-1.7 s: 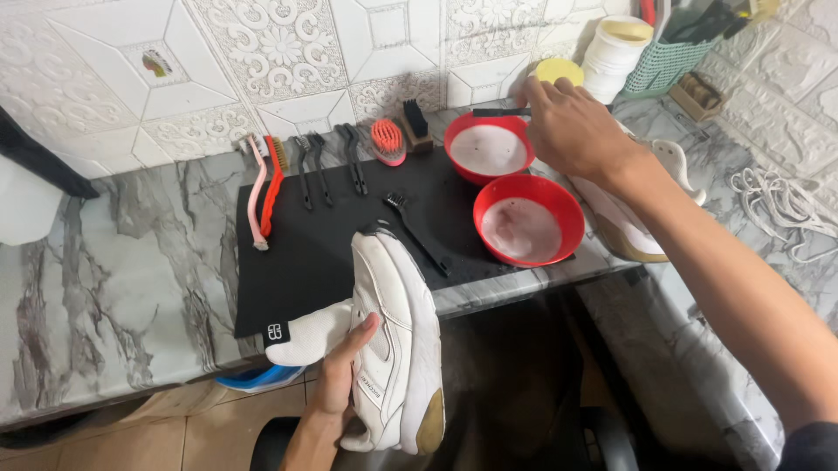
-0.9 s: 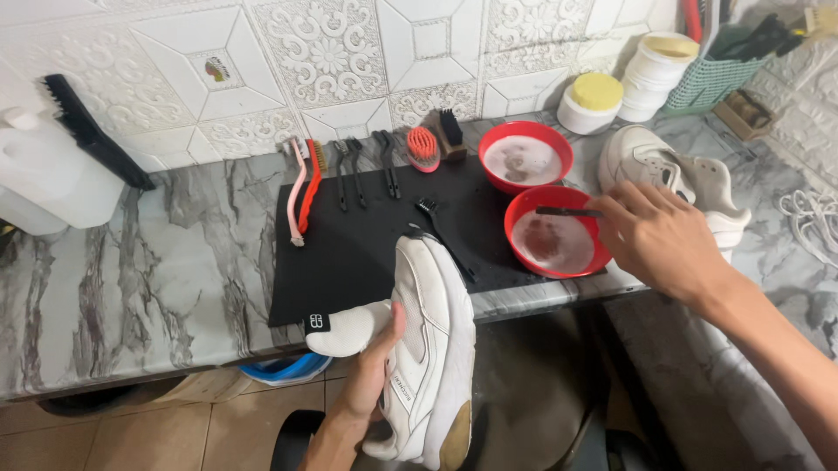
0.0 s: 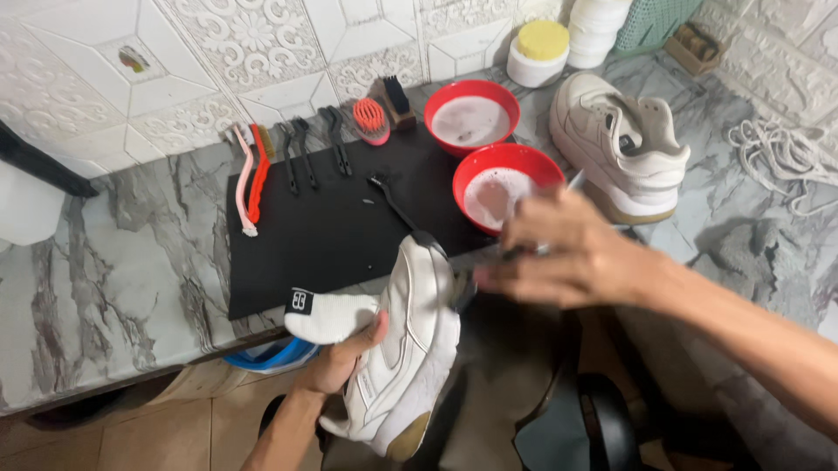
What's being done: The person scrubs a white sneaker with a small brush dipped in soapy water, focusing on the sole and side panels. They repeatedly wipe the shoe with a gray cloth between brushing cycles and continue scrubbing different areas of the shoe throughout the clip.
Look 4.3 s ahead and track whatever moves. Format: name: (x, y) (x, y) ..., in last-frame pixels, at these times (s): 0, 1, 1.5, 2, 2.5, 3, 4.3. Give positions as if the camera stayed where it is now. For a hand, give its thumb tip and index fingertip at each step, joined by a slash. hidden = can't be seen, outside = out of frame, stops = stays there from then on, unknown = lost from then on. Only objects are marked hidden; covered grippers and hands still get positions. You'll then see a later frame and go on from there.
white sneaker: (403, 343) (400, 318) (397, 307) (385, 296) (399, 302) (406, 305) (393, 299)
black brush with brass bristles: (511, 255) (498, 241) (486, 247) (523, 155) (491, 248) (479, 277) (473, 248)
left hand: (388, 324)/(402, 335) (367, 280)/(398, 259) (362, 280)/(365, 261) (370, 259)/(374, 245) (379, 258)/(391, 257) (392, 271)/(401, 268) (379, 272)/(382, 255)
right hand: (507, 301)/(484, 287) (484, 281)/(467, 263) (479, 281)/(458, 258) (538, 171)/(528, 156) (474, 285)/(483, 275) (466, 323)/(459, 309) (449, 281)/(454, 269)

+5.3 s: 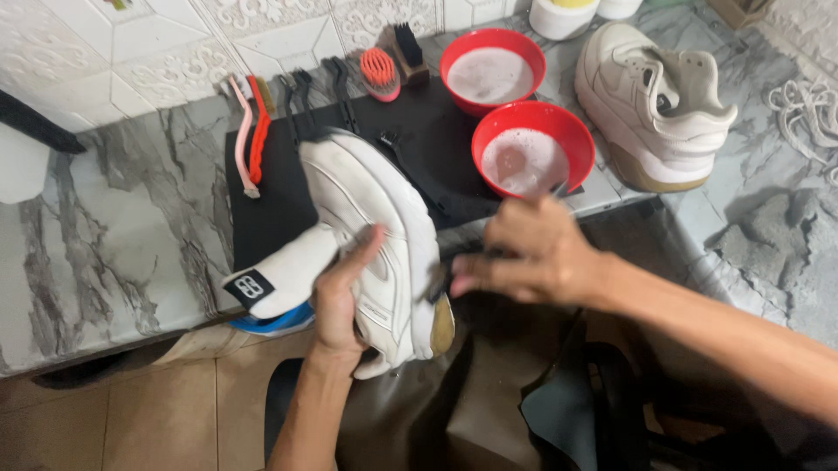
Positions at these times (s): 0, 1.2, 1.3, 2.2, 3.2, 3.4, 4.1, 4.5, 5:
white sneaker: (380, 251) (358, 277) (361, 270) (400, 257) (408, 269) (412, 272) stops
black brush with brass bristles: (487, 254) (539, 86) (543, 142) (515, 246) (526, 255) (512, 287) (513, 301) (522, 249) (502, 288)
left hand: (375, 240)/(370, 219) (332, 243)/(350, 219) (330, 231)/(353, 214) (383, 219)/(399, 200) (393, 244)/(415, 231) (391, 258)/(411, 244) (396, 253)/(420, 242) (413, 252)/(420, 232) (413, 264)/(417, 251)
right hand: (481, 300)/(466, 279) (564, 90)/(550, 86) (550, 155)/(549, 136) (500, 277)/(497, 269) (510, 280)/(514, 283) (544, 331)/(499, 308) (521, 344)/(494, 328) (539, 294)/(497, 273) (525, 327)/(482, 307)

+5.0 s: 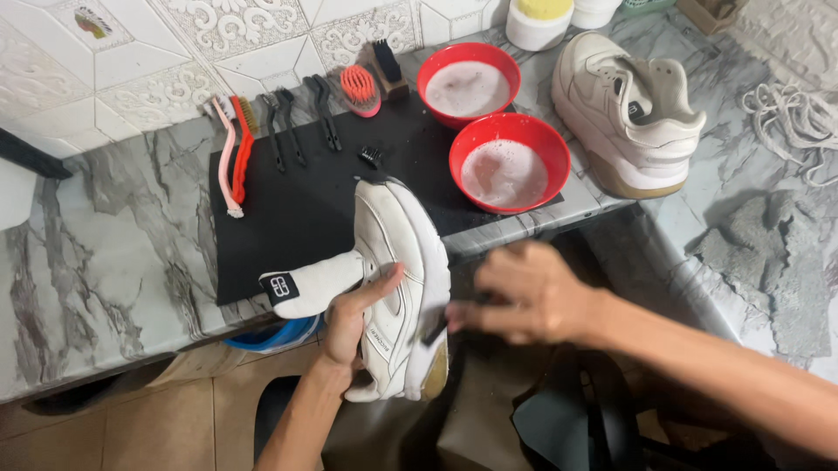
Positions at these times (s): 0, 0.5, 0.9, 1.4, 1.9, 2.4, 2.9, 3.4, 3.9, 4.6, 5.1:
white sneaker: (399, 290) (399, 301) (405, 314) (385, 312) (318, 308) (347, 292) (382, 280) (299, 278) (370, 267) (356, 284) (389, 337)
black brush with brass bristles: (477, 304) (487, 313) (499, 235) (459, 234) (373, 173) (361, 211) stops
gray cloth: (767, 256) (767, 256) (767, 256) (767, 256) (767, 256) (767, 256) (693, 274) (398, 415) (435, 323) (416, 330) (383, 216)
left hand: (395, 280)/(402, 265) (396, 281)/(407, 263) (411, 293)/(416, 272) (392, 295)/(400, 272) (301, 287)/(309, 255) (333, 262)/(335, 231) (369, 246)/(374, 217) (258, 245)/(262, 203) (374, 275)/(378, 256) (349, 304)/(352, 273) (378, 315)/(390, 298)
right hand: (498, 344)/(460, 323) (471, 339)/(468, 337) (489, 263)/(491, 253) (459, 248)/(475, 245) (406, 205)/(384, 197) (672, 224)/(693, 188) (707, 291)/(725, 270) (416, 413)/(407, 404) (440, 363)/(442, 337) (415, 396)/(408, 353) (375, 237)/(381, 213)

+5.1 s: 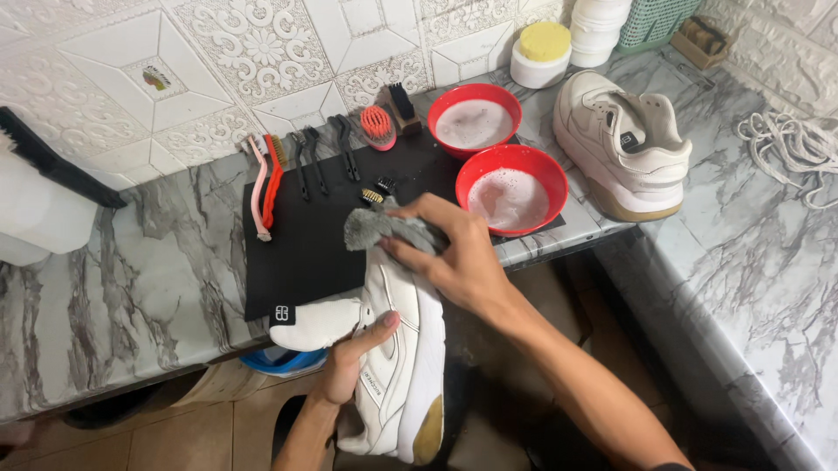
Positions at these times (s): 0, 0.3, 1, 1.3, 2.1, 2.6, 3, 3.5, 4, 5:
white sneaker: (401, 351) (377, 336) (363, 320) (375, 317) (341, 286) (335, 271) (343, 253) (314, 221) (285, 244) (322, 251)
black brush with brass bristles: (380, 203) (380, 203) (380, 203) (380, 203) (380, 203) (380, 203) (380, 203) (380, 203) (380, 203) (458, 112)
gray cloth: (390, 232) (392, 267) (483, 337) (490, 309) (434, 364) (691, 256) (647, 263) stops
left hand: (390, 329)/(402, 315) (361, 329)/(368, 308) (349, 300)/(354, 281) (360, 293)/(368, 274) (316, 256)/(314, 230) (299, 233)/(306, 207) (308, 215)/(315, 193) (374, 290)/(329, 217) (322, 276)/(297, 233) (348, 283)/(317, 232)
right hand: (385, 252)/(391, 232) (402, 323)/(401, 289) (517, 337)/(501, 315) (495, 365)/(503, 325) (467, 375)/(438, 353) (751, 226)/(787, 199) (430, 394)/(447, 303) (405, 335)/(420, 280) (407, 232)/(415, 220) (510, 109)/(510, 108)

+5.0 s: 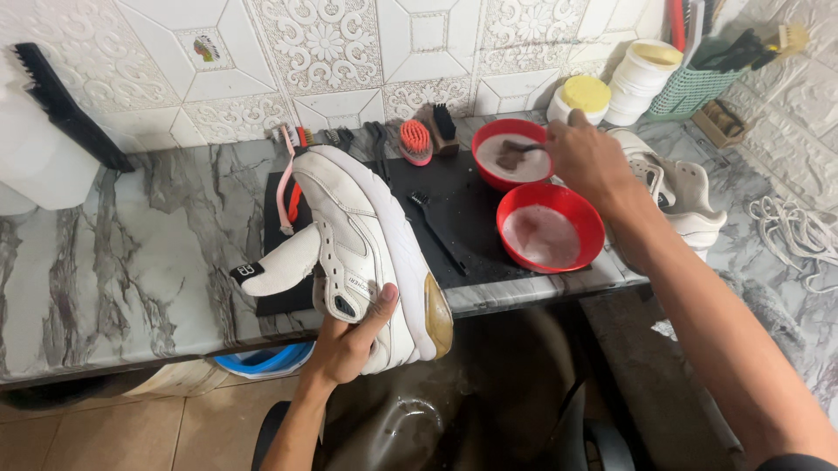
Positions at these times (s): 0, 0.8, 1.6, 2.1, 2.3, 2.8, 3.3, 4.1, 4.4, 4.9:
white sneaker: (371, 256) (396, 256) (441, 258) (438, 256) (441, 258) (441, 258) (441, 258) (432, 257) (428, 261) (436, 265)
black brush with brass bristles: (542, 147) (584, 216) (526, 307) (525, 306) (510, 333) (515, 318) (515, 316) (525, 281) (516, 325) (518, 316)
left hand: (396, 294)/(364, 236) (421, 295)/(399, 232) (461, 304)/(459, 310) (467, 296)/(441, 241) (470, 303)/(450, 255) (470, 303)/(462, 268) (472, 299)/(454, 249) (463, 313)/(451, 267) (456, 303)/(439, 248) (462, 306)/(448, 252)
right hand: (555, 150)/(553, 149) (606, 226)/(596, 217) (549, 357)/(506, 330) (566, 368)/(514, 336) (505, 374)/(505, 366) (523, 357)/(509, 345) (550, 365)/(508, 337) (509, 311)/(517, 297) (530, 383)/(509, 352) (497, 355)/(511, 340)

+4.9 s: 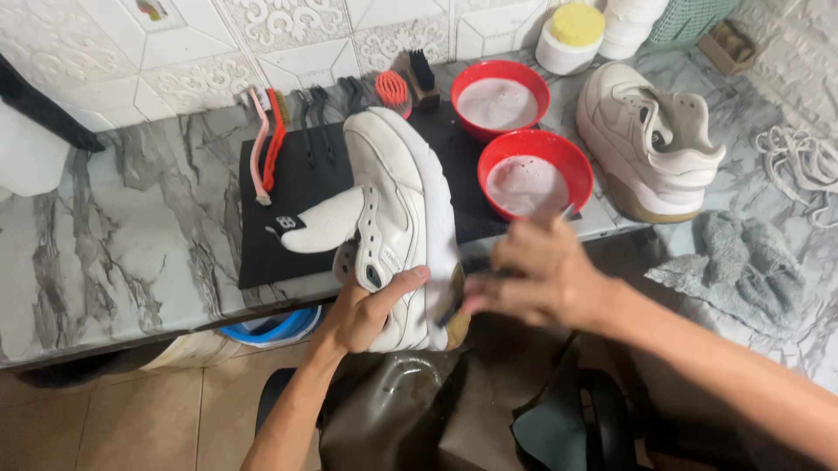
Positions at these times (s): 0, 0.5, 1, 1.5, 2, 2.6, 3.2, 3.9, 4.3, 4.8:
white sneaker: (403, 229) (382, 238) (368, 233) (370, 224) (405, 226) (407, 234) (411, 234) (405, 229) (394, 229) (366, 228)
black brush with brass bristles: (490, 276) (541, 61) (551, 98) (567, 151) (511, 307) (511, 268) (511, 309) (517, 316) (515, 272) (552, 178)
left hand: (431, 270)/(418, 214) (402, 278)/(398, 232) (391, 269)/(372, 208) (397, 268)/(390, 224) (426, 276)/(424, 218) (429, 290)/(423, 237) (427, 293)/(423, 238) (435, 272)/(410, 211) (416, 269)/(396, 214) (384, 265)/(385, 243)
right hand: (468, 317)/(483, 301) (571, 71)/(550, 65) (573, 111)/(558, 100) (604, 172)/(574, 152) (498, 351)/(488, 329) (510, 300)/(508, 291) (494, 333)/(508, 333) (493, 335)/(511, 336) (497, 301)/(508, 290) (562, 190)/(550, 179)

